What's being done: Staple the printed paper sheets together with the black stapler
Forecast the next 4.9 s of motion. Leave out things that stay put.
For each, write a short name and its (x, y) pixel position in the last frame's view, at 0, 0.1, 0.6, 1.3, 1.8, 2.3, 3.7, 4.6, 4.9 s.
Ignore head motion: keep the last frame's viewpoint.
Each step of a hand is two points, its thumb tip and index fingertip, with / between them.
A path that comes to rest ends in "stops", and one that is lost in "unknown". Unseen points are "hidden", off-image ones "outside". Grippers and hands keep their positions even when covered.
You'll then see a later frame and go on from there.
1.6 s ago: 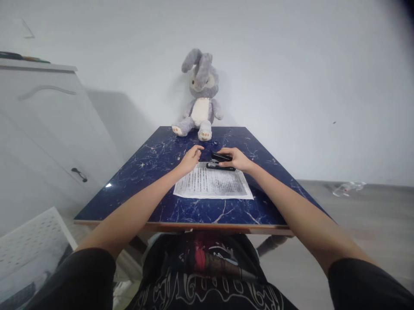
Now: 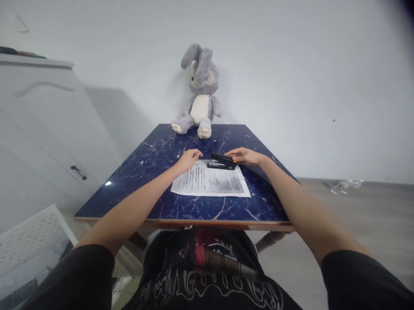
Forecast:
left hand: (198, 154)/(202, 157) (197, 153)/(201, 157) (204, 161)/(206, 158) (204, 163)/(205, 161) (202, 164)/(204, 162) (201, 165)/(203, 164) (196, 164)/(203, 164) (201, 163)/(203, 160) (202, 163)/(203, 161)

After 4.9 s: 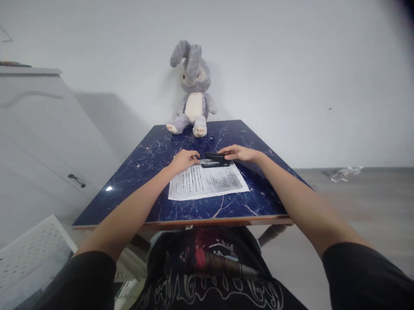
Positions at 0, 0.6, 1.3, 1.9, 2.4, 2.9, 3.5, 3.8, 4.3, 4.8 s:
black stapler: (216, 160) (216, 160) (217, 161) (223, 149) (233, 147) (232, 150) (229, 152) (227, 153) (225, 155) (230, 153)
printed paper sheets: (208, 180) (208, 180) (208, 180) (207, 178) (198, 170) (197, 170) (198, 172) (200, 174) (200, 177) (197, 176)
left hand: (199, 162)/(200, 160) (202, 162)/(203, 161) (203, 163)/(206, 163) (200, 161)/(200, 162) (191, 154)/(194, 153) (189, 154)/(193, 153) (191, 155)/(195, 154) (194, 157)/(198, 157) stops
right hand: (224, 159)/(216, 156) (225, 159)/(216, 156) (225, 161)/(215, 156) (224, 154)/(222, 149) (235, 150)/(232, 145) (234, 154)/(229, 150) (231, 157)/(227, 153) (229, 158)/(223, 153) (227, 161)/(219, 155) (230, 157)/(223, 152)

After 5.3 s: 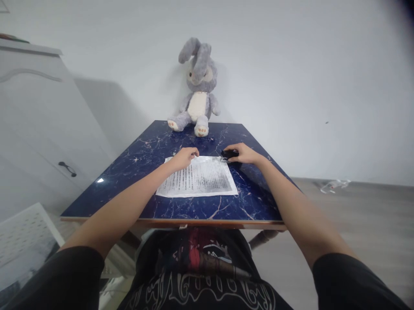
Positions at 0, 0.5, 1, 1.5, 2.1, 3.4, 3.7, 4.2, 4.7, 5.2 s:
black stapler: (230, 155) (228, 157) (227, 158) (226, 159) (226, 160) (208, 161) (208, 161) (209, 162) (208, 163) (208, 153)
left hand: (193, 156)/(198, 157) (194, 157)/(199, 158) (194, 157)/(199, 158) (194, 158)/(199, 159) (193, 160)/(200, 159) (196, 144)/(201, 153) (197, 144)/(201, 154) (201, 151)/(203, 157) (200, 153)/(203, 158) (188, 141)/(195, 147)
right hand: (229, 160)/(223, 154) (223, 150)/(219, 155) (219, 154)/(223, 159) (219, 156)/(219, 159) (215, 161)/(217, 159) (211, 165)/(211, 161) (212, 165)/(210, 162) (221, 162)/(213, 159) (219, 159)/(211, 157) (213, 156)/(208, 151)

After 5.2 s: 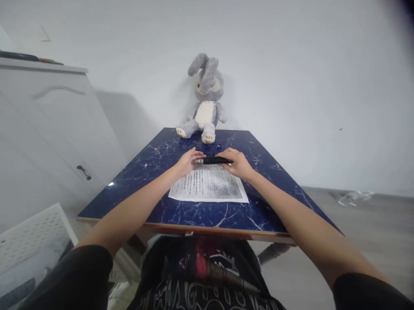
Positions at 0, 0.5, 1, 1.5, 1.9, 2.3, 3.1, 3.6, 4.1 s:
black stapler: (215, 160) (212, 157) (217, 155) (218, 172) (217, 172) (217, 172) (217, 172) (217, 169) (220, 167)
small strip of silver staples: hidden hidden (197, 154) (210, 155) (212, 161) (233, 152) hidden hidden hidden
left hand: (195, 148)/(202, 154) (197, 150)/(201, 156) (198, 152)/(199, 156) (209, 154)/(210, 159) (214, 162)/(213, 168) (188, 148)/(187, 151) (189, 153)/(192, 154) (202, 157)/(201, 156) (208, 168)/(209, 165)
right hand: (220, 163)/(214, 158) (224, 160)/(212, 160) (225, 160)/(218, 153) (219, 172)/(215, 165) (215, 165)/(213, 160) (233, 153)/(233, 152) (229, 156)/(228, 154) (217, 172)/(216, 168) (221, 170)/(220, 166)

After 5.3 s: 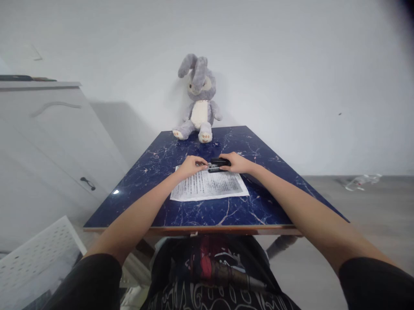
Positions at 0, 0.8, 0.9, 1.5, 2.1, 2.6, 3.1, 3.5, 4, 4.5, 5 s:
black stapler: (219, 165) (220, 165) (220, 165) (219, 165) (215, 165) (237, 148) (215, 172) (230, 172) (226, 174) stops
printed paper sheets: (210, 181) (210, 181) (210, 181) (210, 181) (210, 181) (208, 180) (209, 180) (223, 180) (193, 166) stops
left hand: (208, 167)/(209, 166) (207, 169)/(209, 167) (207, 169)/(209, 167) (200, 172)/(202, 169) (207, 167)/(207, 164) (203, 168)/(203, 163) (203, 165)/(207, 161) (203, 164)/(205, 161) (201, 163)/(204, 161) (193, 161)/(196, 158) (187, 161)/(187, 154)
right hand: (221, 168)/(219, 164) (221, 168)/(220, 165) (221, 168)/(220, 165) (221, 168)/(219, 164) (213, 168)/(212, 163) (233, 149)/(236, 148) (210, 176)/(214, 171) (230, 176)/(228, 175) (230, 160)/(226, 155) (200, 164)/(193, 156) (194, 156)/(189, 151)

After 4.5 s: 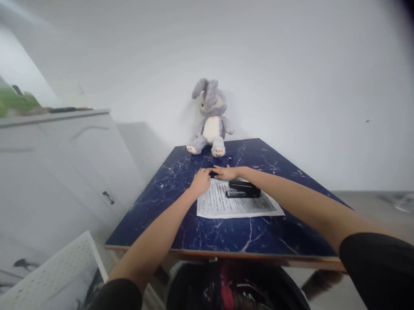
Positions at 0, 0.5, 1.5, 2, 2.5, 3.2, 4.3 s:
black stapler: (244, 189) (244, 189) (244, 189) (244, 189) (240, 189) (233, 193) (255, 168)
printed paper sheets: (235, 198) (235, 198) (235, 198) (235, 198) (235, 198) (235, 198) (206, 165)
left hand: (209, 176)/(211, 173) (203, 175)/(203, 169) (204, 174)/(200, 168) (204, 173)/(201, 171) (202, 173)/(197, 168) (200, 171)/(197, 166) (206, 168)/(208, 171)
right hand: (215, 179)/(208, 170) (210, 171)/(204, 166) unknown

